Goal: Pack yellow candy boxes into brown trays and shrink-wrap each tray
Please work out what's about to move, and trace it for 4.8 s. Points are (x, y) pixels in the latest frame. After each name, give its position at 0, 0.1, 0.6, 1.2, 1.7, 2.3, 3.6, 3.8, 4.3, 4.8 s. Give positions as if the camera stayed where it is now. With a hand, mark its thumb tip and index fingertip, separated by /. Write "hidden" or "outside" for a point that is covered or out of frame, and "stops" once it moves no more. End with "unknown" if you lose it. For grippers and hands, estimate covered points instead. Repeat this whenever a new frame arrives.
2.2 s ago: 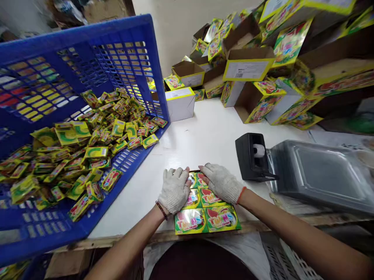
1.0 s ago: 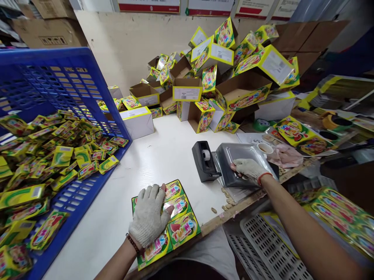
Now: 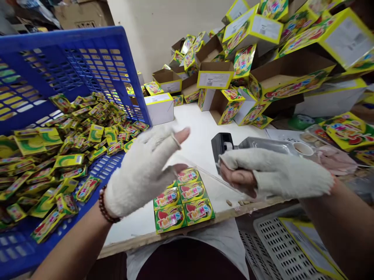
tray filled with candy boxes: (182, 200) (182, 200) (182, 200) (182, 200) (182, 200) (182, 200) (182, 196) (181, 195) (190, 168) (189, 168)
clear plastic cover sheet: (207, 173) (197, 184) (182, 198) (182, 200) (182, 199) (183, 197) (183, 195) (182, 194) (190, 168) (189, 168)
left hand: (184, 162)/(182, 141) (166, 157)/(167, 148) (154, 174)/(157, 180) (203, 194)/(202, 176) (207, 205)/(202, 177) (207, 206)/(202, 177) (204, 215)/(211, 198) (177, 234)/(190, 217) (192, 195)/(198, 182) (187, 194)/(194, 191)
right hand: (222, 173)/(234, 174) (208, 159)/(216, 162) (191, 167)/(190, 171) (208, 203)/(201, 182) (241, 171)/(238, 167) (238, 178)/(238, 183) (203, 195)/(207, 193) (234, 177)/(235, 176) (231, 163)/(233, 165) (236, 178)/(239, 183)

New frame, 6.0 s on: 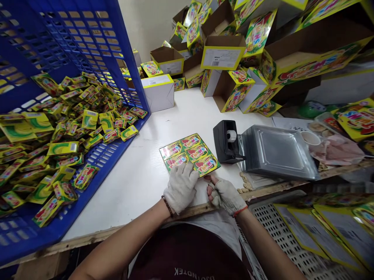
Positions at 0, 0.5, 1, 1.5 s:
tray filled with candy boxes: (189, 157) (184, 153) (186, 151) (187, 148)
clear plastic cover sheet: (189, 157) (184, 153) (186, 151) (187, 148)
left hand: (196, 181)/(196, 175) (171, 177)/(173, 176) (175, 177)/(177, 170) (179, 177)/(184, 177)
right hand: (206, 176)/(203, 180) (191, 172)/(188, 161) (243, 157)/(242, 153) (244, 161)/(242, 165)

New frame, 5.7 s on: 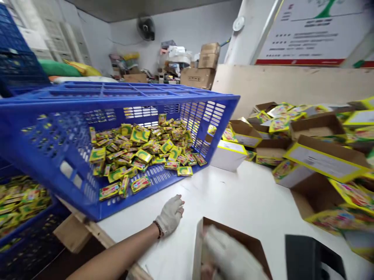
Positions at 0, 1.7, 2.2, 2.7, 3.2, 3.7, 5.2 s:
large blue plastic crate: (126, 140) (141, 117) (143, 135) stops
stack of yellow candy boxes: hidden hidden hidden hidden (180, 253) outside outside

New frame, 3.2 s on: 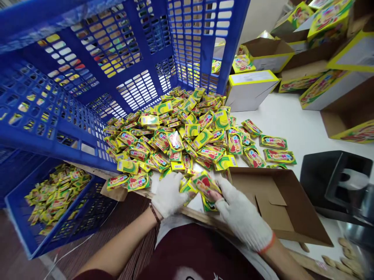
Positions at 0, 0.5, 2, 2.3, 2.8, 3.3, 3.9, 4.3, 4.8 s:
brown cardboard tray: (275, 204) (275, 204) (275, 204) (275, 204) (275, 204) (275, 204) (257, 207) (261, 208) (261, 208)
stack of yellow candy boxes: (202, 187) (202, 216) (209, 204) (204, 205) (205, 199) (238, 204) (241, 219) stops
yellow candy box: hidden hidden hidden hidden hidden hidden (300, 176) (300, 176) (285, 166)
left hand: (191, 190)/(186, 180) (199, 196)/(197, 205) (192, 189)/(185, 187) (176, 189)/(182, 184) (198, 181)/(200, 181) (206, 177)/(209, 179) (225, 225)/(226, 193) (240, 235)/(245, 228) (244, 233)/(238, 230)
right hand: (213, 193)/(209, 190) (223, 225)/(211, 223) (222, 216)/(209, 199) (220, 214)/(201, 195) (204, 195)/(202, 179) (231, 206)/(237, 181) (229, 209)/(240, 215) unknown

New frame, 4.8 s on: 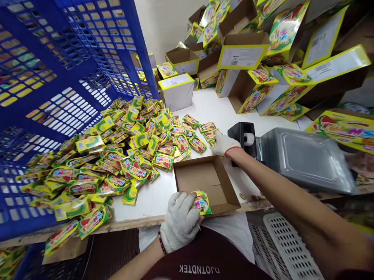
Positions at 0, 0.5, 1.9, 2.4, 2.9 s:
yellow candy box: (216, 145) (217, 184) (218, 199) stops
left hand: (201, 213)/(197, 214) (199, 212)/(201, 206) (180, 188)/(186, 181) (163, 160)/(161, 156) (172, 138)/(170, 138)
right hand: (212, 150)/(215, 135) (215, 177)/(216, 175) (213, 192)/(208, 190) (181, 143)/(180, 134) (183, 136)/(178, 129)

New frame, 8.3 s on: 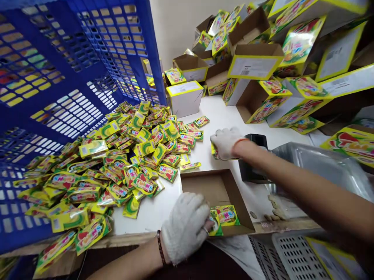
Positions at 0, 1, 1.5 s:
left hand: (208, 220)/(209, 209) (208, 225)/(205, 208) (193, 204)/(188, 183)
right hand: (214, 158)/(210, 144) (191, 180)/(188, 183) (200, 160)/(196, 162)

